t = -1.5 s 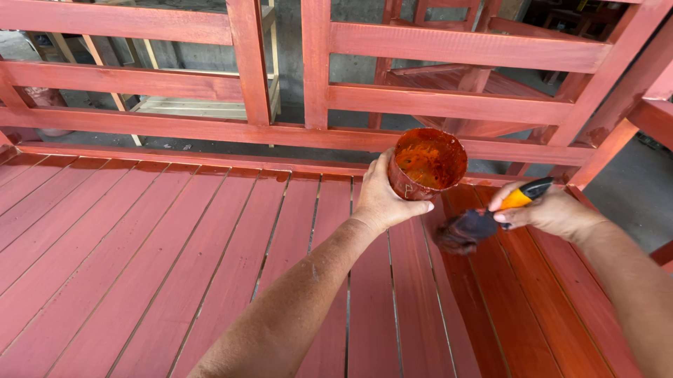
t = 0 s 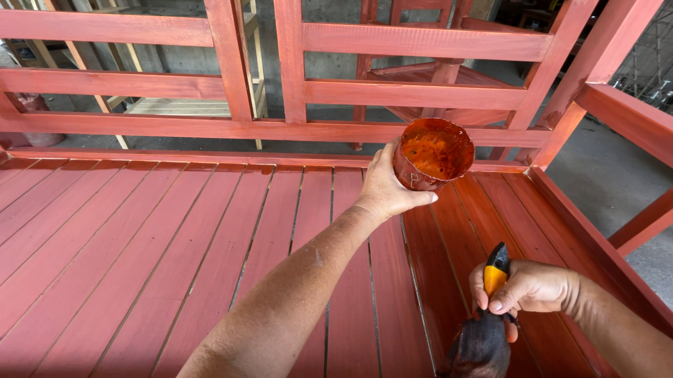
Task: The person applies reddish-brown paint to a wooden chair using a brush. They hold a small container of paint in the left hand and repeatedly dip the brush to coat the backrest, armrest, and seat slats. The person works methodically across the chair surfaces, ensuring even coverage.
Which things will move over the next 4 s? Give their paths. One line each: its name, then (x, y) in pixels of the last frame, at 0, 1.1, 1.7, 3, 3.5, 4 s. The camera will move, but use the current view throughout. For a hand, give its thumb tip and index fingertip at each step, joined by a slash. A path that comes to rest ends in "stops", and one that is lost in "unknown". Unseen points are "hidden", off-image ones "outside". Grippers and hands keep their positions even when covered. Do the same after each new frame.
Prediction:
small red paint can: (433, 154) (376, 159) (415, 156) (400, 146) (370, 145) (370, 138)
paintbrush with yellow and black handle: (490, 312) (435, 169) (473, 301) (444, 294) (414, 176) (429, 235)
left hand: (435, 201)/(401, 136) (380, 200)/(348, 146) (416, 201)/(383, 139) (402, 192)/(368, 132) (375, 188)/(339, 132) (377, 180)/(340, 127)
right hand: (493, 307)/(479, 301) (424, 171)/(422, 164) (476, 291)/(466, 287) (452, 292)/(443, 284) (411, 186)/(407, 177) (442, 245)/(434, 243)

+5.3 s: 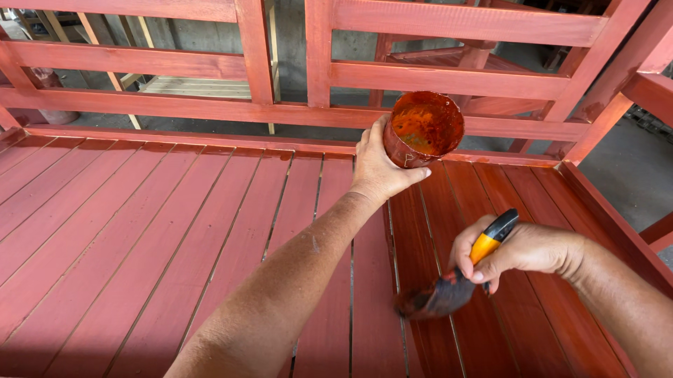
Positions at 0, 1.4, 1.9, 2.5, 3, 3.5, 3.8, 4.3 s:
small red paint can: (424, 129) (384, 124) (408, 123) (424, 117) (386, 118) (351, 114) (356, 115) (392, 115)
paintbrush with yellow and black handle: (463, 271) (434, 161) (473, 196) (510, 298) (463, 175) (390, 169) (404, 176) (423, 251)
left hand: (427, 176)/(388, 114) (390, 168)/(352, 112) (412, 169)/(374, 108) (430, 164)/(387, 99) (395, 163)/(354, 104) (360, 159)/(317, 101) (364, 160)/(321, 104) (398, 163)/(355, 99)
right hand: (476, 279)/(471, 275) (441, 167)/(430, 159) (472, 195)/(469, 194) (523, 302)/(506, 295) (468, 183)/(460, 174) (393, 176)/(383, 171) (404, 182)/(399, 180) (436, 261)/(432, 260)

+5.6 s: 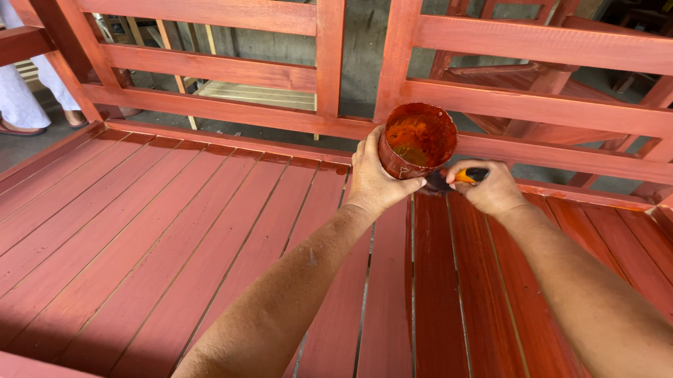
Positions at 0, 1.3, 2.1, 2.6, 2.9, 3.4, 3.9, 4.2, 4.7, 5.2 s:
small red paint can: (417, 141) (444, 142) (468, 137) (462, 133) (473, 132) (460, 140) (419, 144) (429, 140) (468, 145) (410, 136)
paintbrush with yellow and black handle: (454, 180) (453, 200) (497, 350) (459, 320) (489, 361) (485, 261) (457, 188) (482, 204) (517, 371) (456, 213)
left hand: (423, 185)/(382, 124) (447, 192)/(407, 124) (472, 188)/(429, 117) (462, 186)/(422, 118) (473, 187)/(434, 116) (461, 192)/(422, 123) (422, 190)/(382, 128) (432, 188)/(392, 125) (468, 195)/(428, 127) (416, 181)/(374, 121)
right hand: (451, 187)/(446, 181) (451, 209)/(445, 202) outside/(503, 369) (465, 307)/(456, 302) (505, 354)/(493, 341) (493, 256)/(487, 250) (454, 195)/(448, 187) (479, 208)/(474, 203) outside/(524, 376) (461, 217)/(458, 210)

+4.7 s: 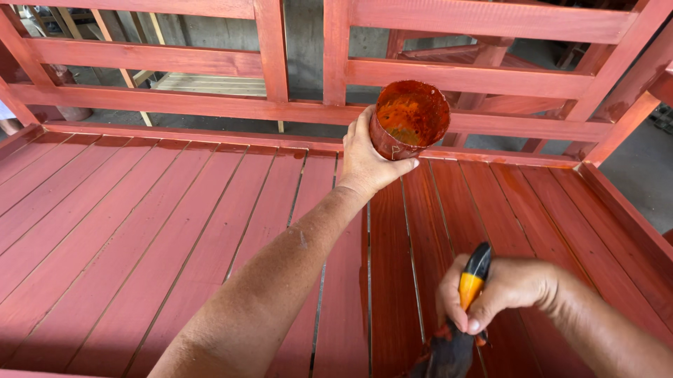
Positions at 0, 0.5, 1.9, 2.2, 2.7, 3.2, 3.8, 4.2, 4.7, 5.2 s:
small red paint can: (410, 120) (358, 116) (338, 118) (335, 121) (366, 112) (370, 109) (368, 109) (358, 113) (358, 116) (345, 116)
paintbrush with yellow and black handle: (461, 315) (408, 186) (367, 178) (368, 166) (378, 250) (385, 288) (357, 293) (396, 301) (388, 194) (381, 244)
left hand: (415, 166)/(373, 106) (367, 158)/(323, 104) (350, 158)/(305, 106) (347, 163)/(302, 111) (375, 159)/(329, 100) (379, 157)/(332, 97) (379, 158)/(331, 98) (371, 160)/(323, 103) (369, 162)/(323, 105) (354, 157)/(311, 104)
right hand: (473, 325)/(467, 319) (413, 189)/(410, 183) (373, 186)/(366, 185) (368, 177)/(362, 176) (389, 268)/(385, 265) (396, 284)/(391, 280) (365, 287)/(360, 282) (404, 304)/(397, 294) (388, 197)/(388, 193) (391, 249)/(387, 242)

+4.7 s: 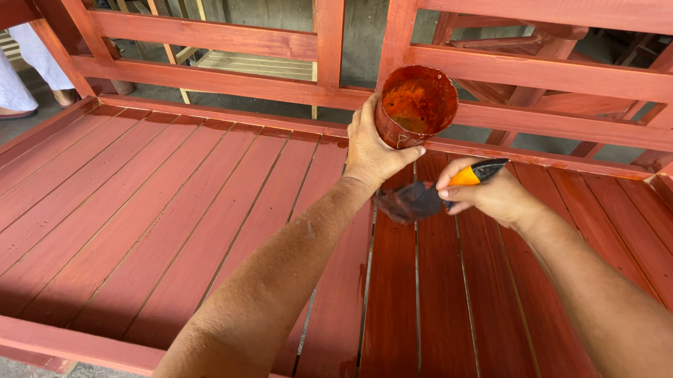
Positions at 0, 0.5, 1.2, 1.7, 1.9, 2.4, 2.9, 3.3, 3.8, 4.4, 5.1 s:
small red paint can: (415, 106) (401, 105) (379, 108) (388, 129) (384, 142) (399, 144) (354, 129) (330, 124) (327, 110) (344, 105) (364, 100)
paintbrush with yellow and black handle: (440, 191) (430, 243) (437, 169) (504, 137) (533, 120) (418, 158) (426, 160) (428, 173) (376, 163) (386, 192) (384, 297)
left hand: (422, 156)/(379, 92) (406, 149)/(366, 90) (388, 152)/(348, 97) (393, 169)/(360, 112) (387, 179)/(360, 116) (401, 187)/(381, 119) (354, 168)/(328, 107) (341, 159)/(300, 108) (341, 147)/(295, 98) (355, 142)/(310, 91) (373, 143)/(329, 83)
right hand: (440, 194)/(439, 189) (441, 249)/(437, 241) (441, 178)/(436, 176) (508, 152)/(504, 146) (516, 133)/(516, 122) (408, 172)/(401, 168) (424, 171)/(424, 166) (420, 185)/(416, 181) (381, 172)/(374, 167) (392, 205)/(390, 201) (393, 300)/(393, 293)

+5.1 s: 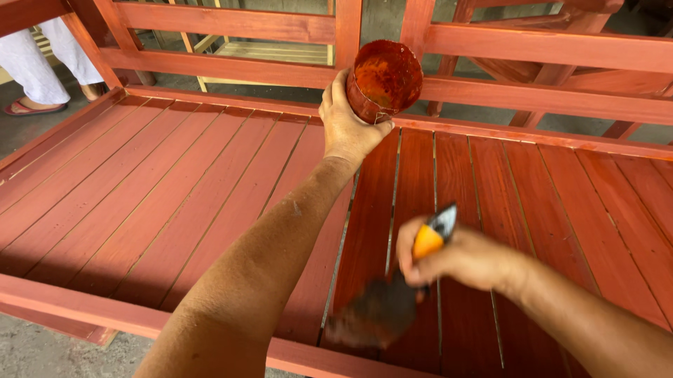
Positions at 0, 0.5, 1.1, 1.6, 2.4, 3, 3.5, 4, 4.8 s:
small red paint can: (384, 81) (381, 79) (365, 85) (344, 88) (365, 79) (358, 71) (355, 56) (367, 46) (313, 68)
paintbrush with yellow and black handle: (406, 275) (381, 268) (418, 192) (393, 137) (374, 285) (347, 255) (378, 169) (358, 229) (365, 122)
left hand: (392, 125)/(349, 65) (390, 126)/(344, 65) (376, 127)/(329, 75) (357, 126)/(309, 76) (377, 121)/(330, 61) (372, 113)/(323, 55) (370, 98)/(320, 34) (377, 88)/(325, 13) (326, 106)/(280, 54)
right hand: (414, 278)/(414, 271) (385, 254)/(380, 247) (425, 193)/(422, 183) (402, 142)/(391, 141) (384, 287)/(384, 284) (350, 251)/(350, 241) (372, 169)/(374, 162) (356, 230)/(357, 222) (366, 128)/(366, 121)

